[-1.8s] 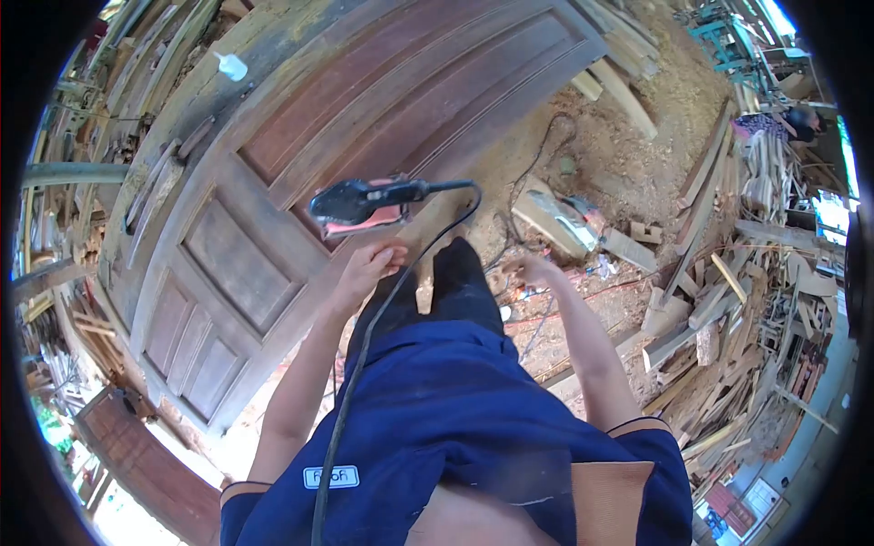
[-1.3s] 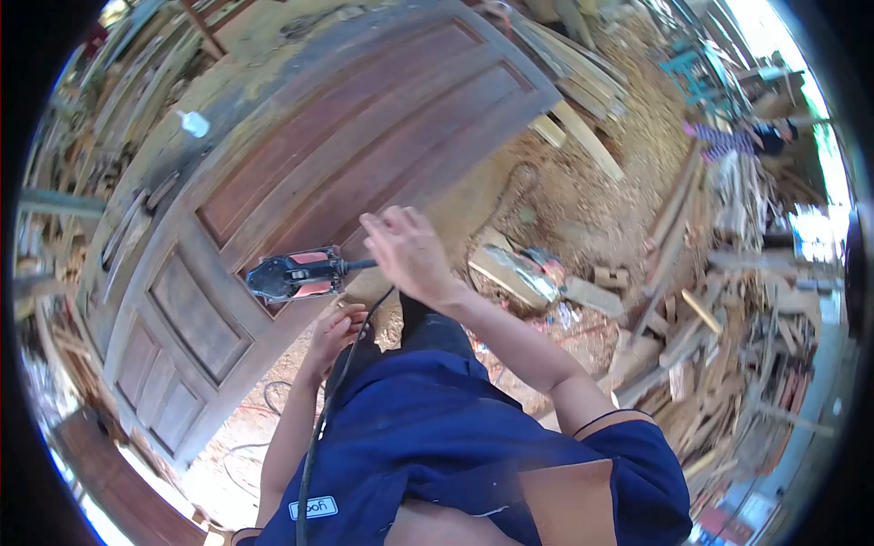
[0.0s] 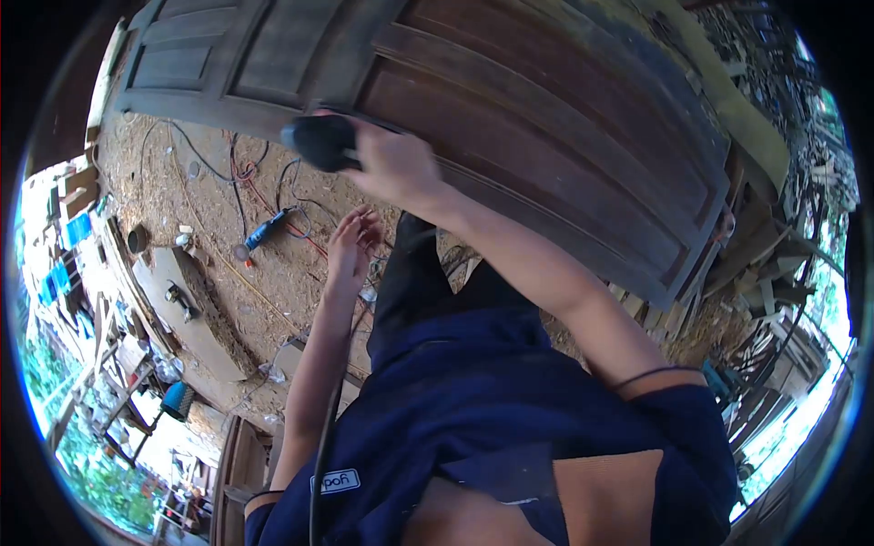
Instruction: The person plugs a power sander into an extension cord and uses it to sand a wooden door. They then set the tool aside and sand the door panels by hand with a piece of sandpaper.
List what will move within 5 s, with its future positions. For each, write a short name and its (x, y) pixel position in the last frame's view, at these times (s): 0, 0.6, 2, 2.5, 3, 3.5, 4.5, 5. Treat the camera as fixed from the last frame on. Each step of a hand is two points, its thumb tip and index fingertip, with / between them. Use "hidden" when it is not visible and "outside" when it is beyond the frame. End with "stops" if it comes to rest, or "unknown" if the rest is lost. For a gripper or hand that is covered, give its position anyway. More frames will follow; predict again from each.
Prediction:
black and red power sander: (325, 142) (520, 221) (494, 173) (614, 244) (490, 202) (286, 120) (613, 245) (451, 120)
left hand: (358, 218)/(368, 208) (524, 267)/(529, 262) (594, 314)/(599, 301) (490, 332)/(487, 326) (470, 266)/(445, 261) (382, 217)/(367, 212) (655, 273)/(645, 268) (497, 129)/(495, 137)
right hand: (346, 174)/(355, 124) (549, 261)/(561, 230) (522, 209)/(541, 179) (633, 272)/(641, 252) (517, 237)/(532, 206) (295, 142)/(320, 117) (628, 279)/(638, 264) (482, 150)/(501, 127)

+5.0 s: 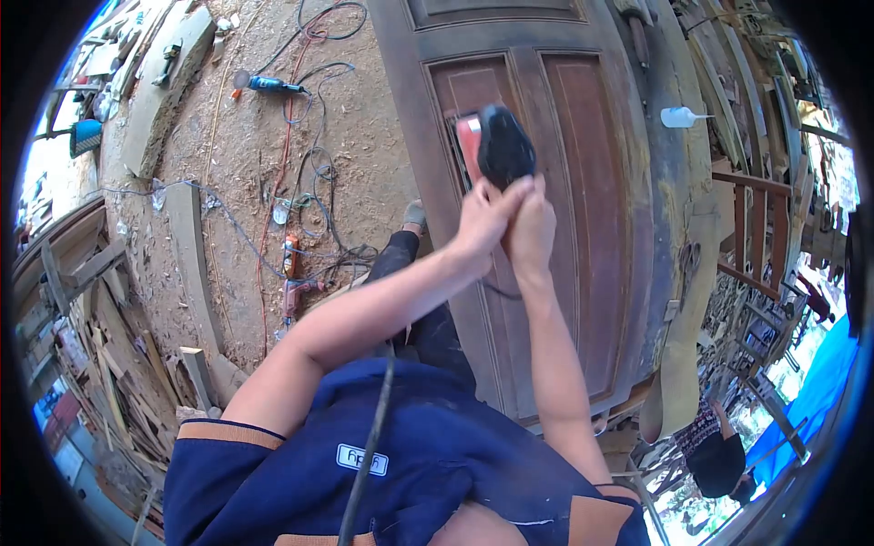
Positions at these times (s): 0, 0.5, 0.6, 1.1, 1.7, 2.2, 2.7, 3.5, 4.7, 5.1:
black and red power sander: (496, 147) (502, 159) (519, 217) (537, 298) (529, 155) (535, 341) (530, 342) (492, 84) outside (535, 6)
left hand: (523, 184)/(512, 190) (530, 190)/(527, 191) (544, 258)/(539, 251) (556, 339)/(546, 353) (559, 185)/(542, 191) (544, 379)/(531, 389) (453, 367)/(465, 348) (344, 221)/(380, 195) outside unknown
right hand: (496, 186)/(524, 188) (500, 194)/(529, 197) (513, 258)/(543, 251) (525, 334)/(554, 327) (549, 187)/(550, 189) (522, 374)/(545, 366) (520, 365)/(542, 364) (485, 102)/(483, 128) outside/(516, 8) outside/(513, 7)

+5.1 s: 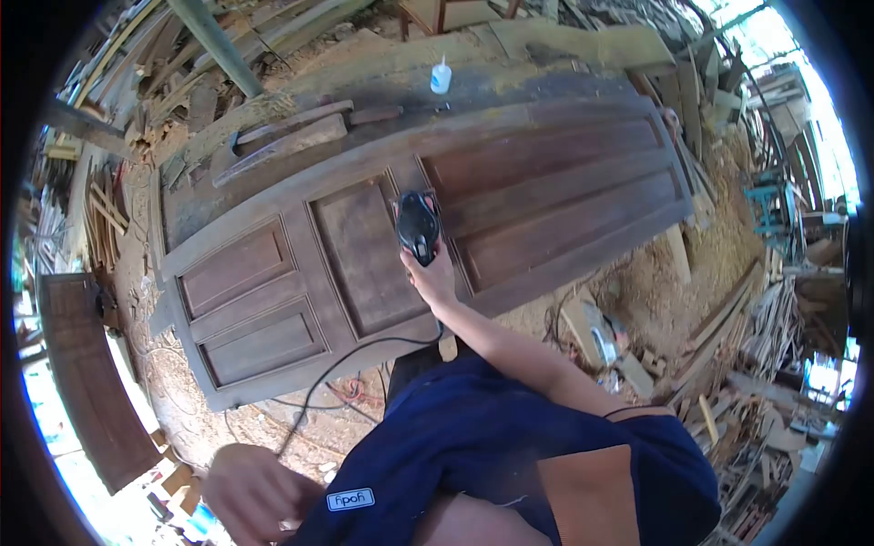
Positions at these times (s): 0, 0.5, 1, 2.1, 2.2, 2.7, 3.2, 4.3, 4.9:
small piece of sandpaper: hidden hidden hidden (424, 215) (439, 250) (545, 250) (519, 276) (557, 255) (601, 236)
left hand: outside (240, 153)/(270, 135) (318, 224)/(323, 224) (404, 211)/(389, 189) (424, 234)/(415, 215) (498, 316)/(481, 307) (508, 309)/(486, 305) (533, 281)/(502, 291) (546, 271)/(519, 286)
right hand: (402, 253)/(420, 241) (410, 250)/(437, 239) (365, 110)/(362, 105) (445, 224)/(441, 219) (450, 258)/(446, 254) (557, 254)/(554, 249) (531, 280)/(518, 279) (564, 259)/(553, 258) (611, 237)/(602, 238)

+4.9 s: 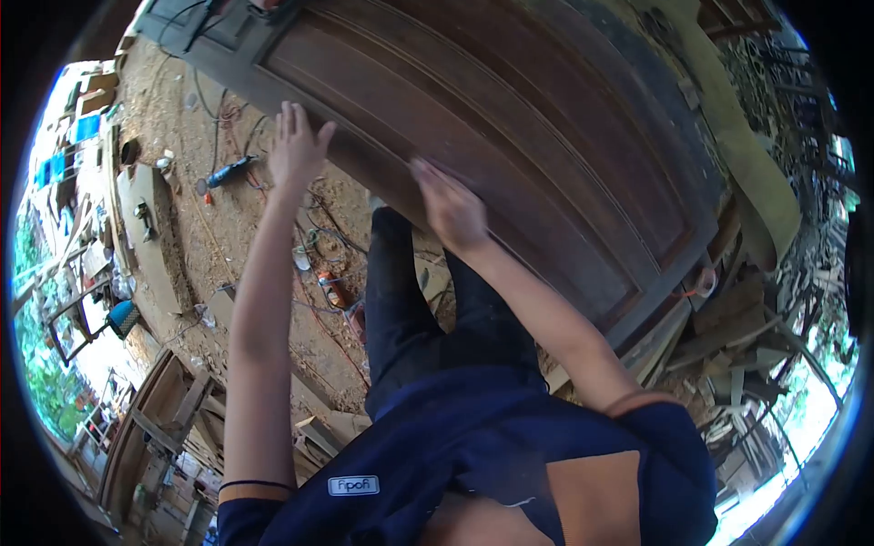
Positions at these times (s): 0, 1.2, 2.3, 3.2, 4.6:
small piece of sandpaper: (422, 168) (581, 301) (601, 293) (590, 249) (623, 278)
left hand: (331, 122)/(294, 101) (445, 229)/(391, 166) (458, 245)/(408, 190) (466, 250)/(414, 193) (463, 246)/(417, 194)
right hand: (435, 189)/(418, 168) (579, 315)/(576, 298) (601, 310)/(596, 296) (599, 267)/(595, 253) (631, 297)/(629, 284)

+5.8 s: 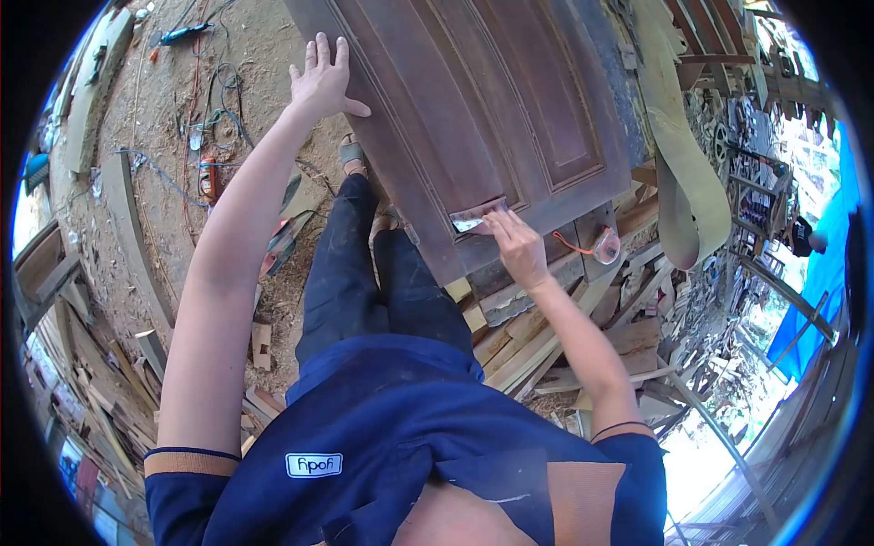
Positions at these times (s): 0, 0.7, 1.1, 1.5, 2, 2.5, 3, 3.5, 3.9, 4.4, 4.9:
small piece of sandpaper: (478, 217) (447, 142) (474, 183) (431, 80) (452, 129) outside outside outside outside outside outside
left hand: (361, 112)/(340, 37) (360, 111)/(340, 32) (361, 114)/(343, 31) (361, 116)/(341, 31) (359, 117)/(340, 36) outside outside outside outside outside outside
right hand: (497, 229)/(489, 215) (446, 163)/(436, 149) (475, 202)/(466, 182) (430, 107)/(423, 91) (453, 151)/(447, 120) outside outside outside outside outside outside

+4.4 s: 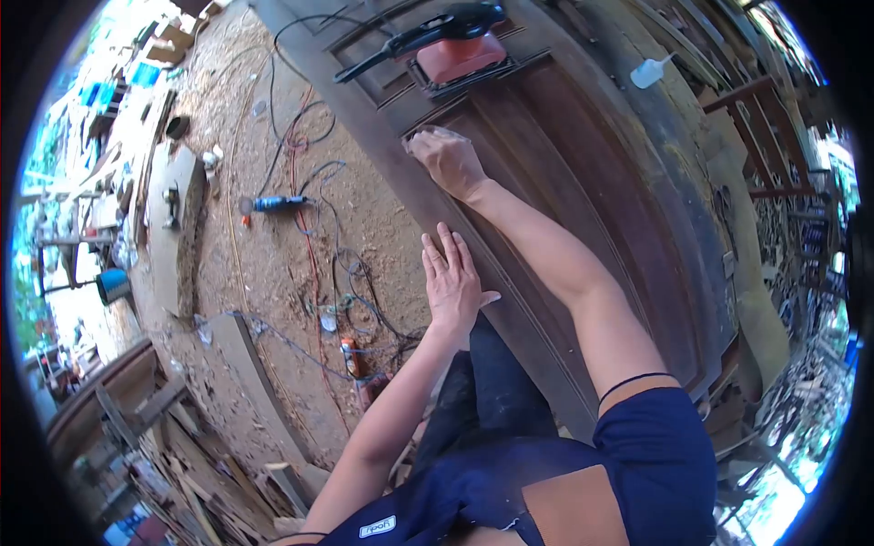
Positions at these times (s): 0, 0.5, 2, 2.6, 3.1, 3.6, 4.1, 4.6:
small piece of sandpaper: (426, 138) (465, 164) (583, 100) (685, 301) (544, 120) (673, 377) (674, 371) (709, 377)
left hand: (496, 298)/(456, 237) (484, 293)/(453, 234) (474, 224)/(451, 175) (466, 220)/(446, 172) (463, 219)/(445, 171) (458, 215)/(438, 167) (596, 262)/(592, 205) (584, 262)/(583, 201)
right hand: (419, 152)/(420, 152) (456, 176)/(447, 171) (570, 97)/(566, 86) (680, 300)/(683, 289) (525, 121)/(524, 114) (664, 374)/(667, 365) (665, 371)/(669, 360) (703, 389)/(708, 380)

